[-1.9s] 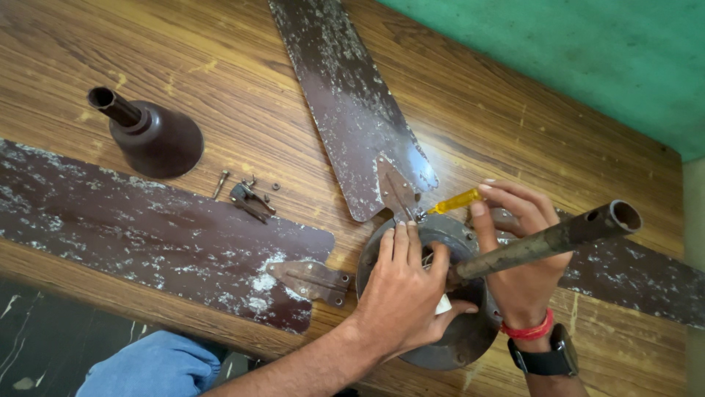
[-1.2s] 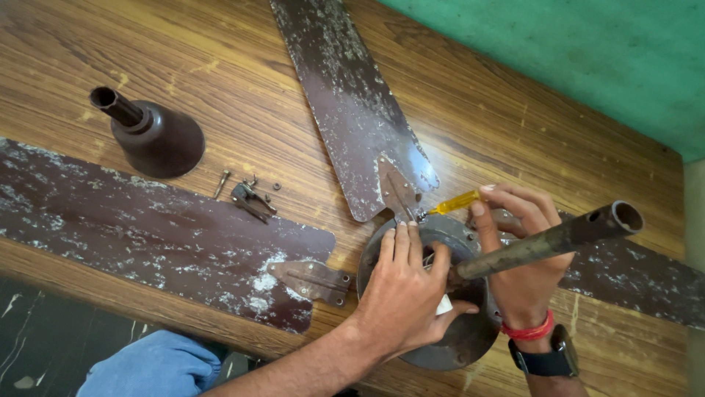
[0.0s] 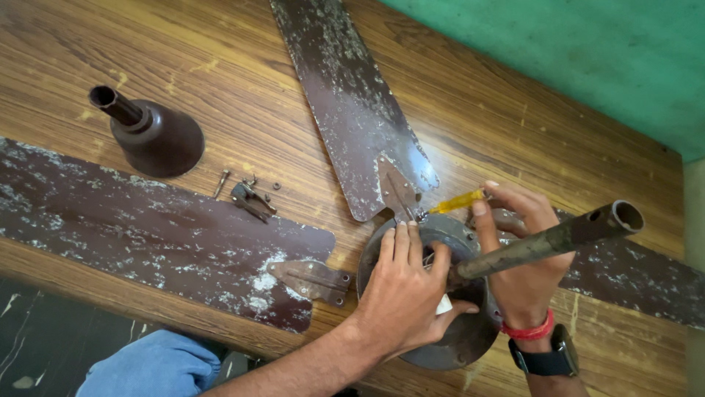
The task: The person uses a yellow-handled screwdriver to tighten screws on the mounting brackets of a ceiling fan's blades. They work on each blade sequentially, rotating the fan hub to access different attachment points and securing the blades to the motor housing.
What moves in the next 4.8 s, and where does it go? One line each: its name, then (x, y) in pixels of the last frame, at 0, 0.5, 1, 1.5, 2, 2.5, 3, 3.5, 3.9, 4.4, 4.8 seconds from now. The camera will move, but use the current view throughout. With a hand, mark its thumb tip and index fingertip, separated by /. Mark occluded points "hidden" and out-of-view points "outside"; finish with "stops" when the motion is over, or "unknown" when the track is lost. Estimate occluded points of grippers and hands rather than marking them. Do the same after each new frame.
yellow-handled screwdriver: (459, 202) (458, 201) (460, 206) (468, 212) stops
small metal screw: (422, 214) (423, 213) (429, 216) (441, 224) stops
left hand: (471, 312)/(431, 246) (470, 312)/(432, 246) (472, 323)/(440, 252) (471, 341)/(439, 250) (466, 341)/(428, 253) (470, 341)/(432, 257) stops
right hand: (477, 204)/(490, 184) (475, 205)/(488, 188) (477, 210)/(488, 192) (484, 216)/(498, 196) stops

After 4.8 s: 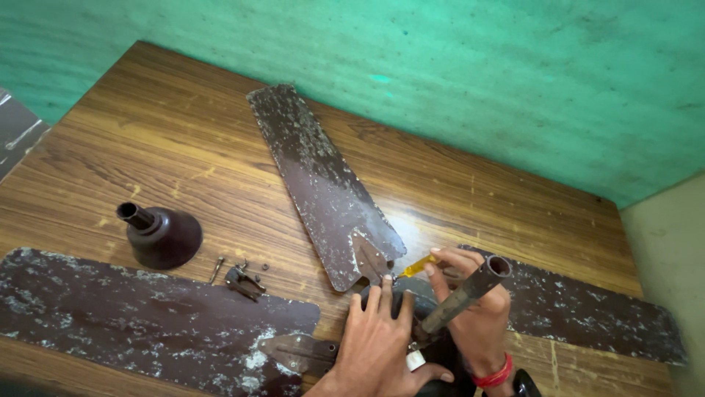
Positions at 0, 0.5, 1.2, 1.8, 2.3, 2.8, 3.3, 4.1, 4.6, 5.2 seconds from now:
yellow-handled screwdriver: (419, 266) (419, 266) (422, 266) (422, 268) (423, 268) (424, 267) (424, 267) (422, 264) (418, 261) (431, 255)
left hand: (451, 383)/(399, 289) (449, 382)/(401, 293) (442, 374)/(404, 294) (426, 351)/(404, 294) (406, 341)/(405, 294) (409, 334)/(406, 292) (408, 338)/(405, 293) (446, 380)/(402, 292) stops
right hand: (428, 268)/(438, 250) (430, 268)/(442, 249) (431, 269)/(441, 245) (431, 271)/(439, 247) (430, 271)/(437, 250) (431, 270)/(440, 247) (431, 269)/(437, 247) (429, 269)/(438, 244) (426, 267)/(435, 242) (440, 261)/(450, 235)

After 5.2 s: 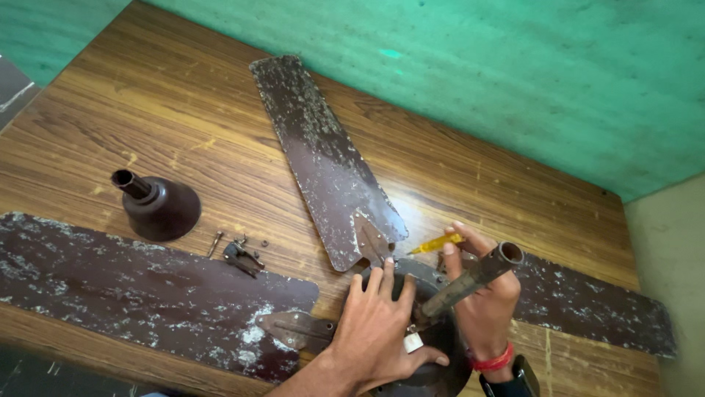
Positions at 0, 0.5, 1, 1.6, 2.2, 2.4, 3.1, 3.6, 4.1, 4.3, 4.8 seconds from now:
yellow-handled screwdriver: (437, 243) (475, 246) (412, 256) (464, 259) (497, 347) (491, 344) (503, 328) (492, 335) (499, 363) (491, 362) (488, 362)
right hand: (446, 249)/(459, 223) (468, 249)/(458, 236) (399, 263)/(391, 248) (443, 266)/(440, 254) (480, 355)/(477, 346) (476, 350)/(468, 339) (481, 324)/(476, 311) (468, 329)/(466, 307) (469, 384)/(485, 382) (467, 378)/(481, 380) (466, 378)/(473, 376)

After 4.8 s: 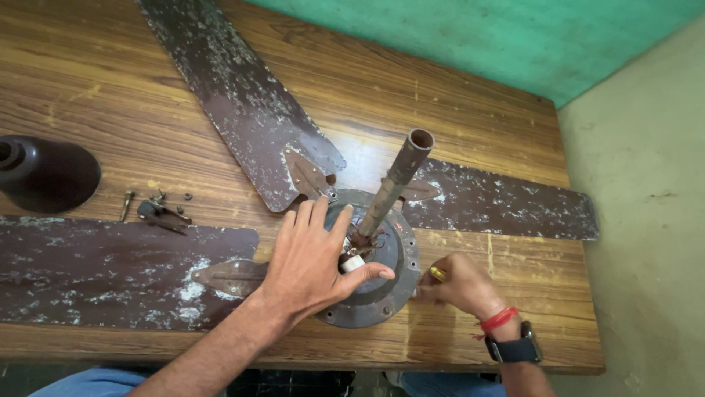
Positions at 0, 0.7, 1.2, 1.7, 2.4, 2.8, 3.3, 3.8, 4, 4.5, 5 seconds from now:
yellow-handled screwdriver: (437, 273) (434, 278) (453, 256) (439, 255) (439, 249) (433, 249) (433, 251) (431, 250) (433, 251) (442, 264) (436, 244)
brown fan blade with peeling paint: (241, 95) (241, 95) (241, 95) (241, 95) (241, 95) (241, 95) (234, 82) (87, 41) (89, 50) (94, 72) (94, 72)
round fan motor housing with downrod: (359, 258) (358, 258) (357, 258) (357, 257) (360, 256) (355, 251) (354, 253) (359, 252) (358, 250) (357, 263) (352, 222)
left hand: (387, 279)/(343, 213) (389, 278)/(344, 209) (388, 277)/(342, 210) (387, 276)/(342, 209) (369, 237)/(344, 201) (270, 180)/(241, 159) (263, 183)/(268, 165) (215, 143)/(213, 122) (224, 147)/(174, 125) (379, 253)/(381, 213) (365, 212)/(370, 191)
right hand: (417, 292)/(424, 288) (419, 302)/(427, 295) (437, 267)/(442, 260) (426, 260)/(428, 251) (419, 247)/(418, 228) (412, 252)/(413, 226) (409, 253)/(412, 229) (409, 258)/(408, 232) (410, 258)/(413, 230) (412, 274)/(415, 235) (405, 253)/(417, 206)

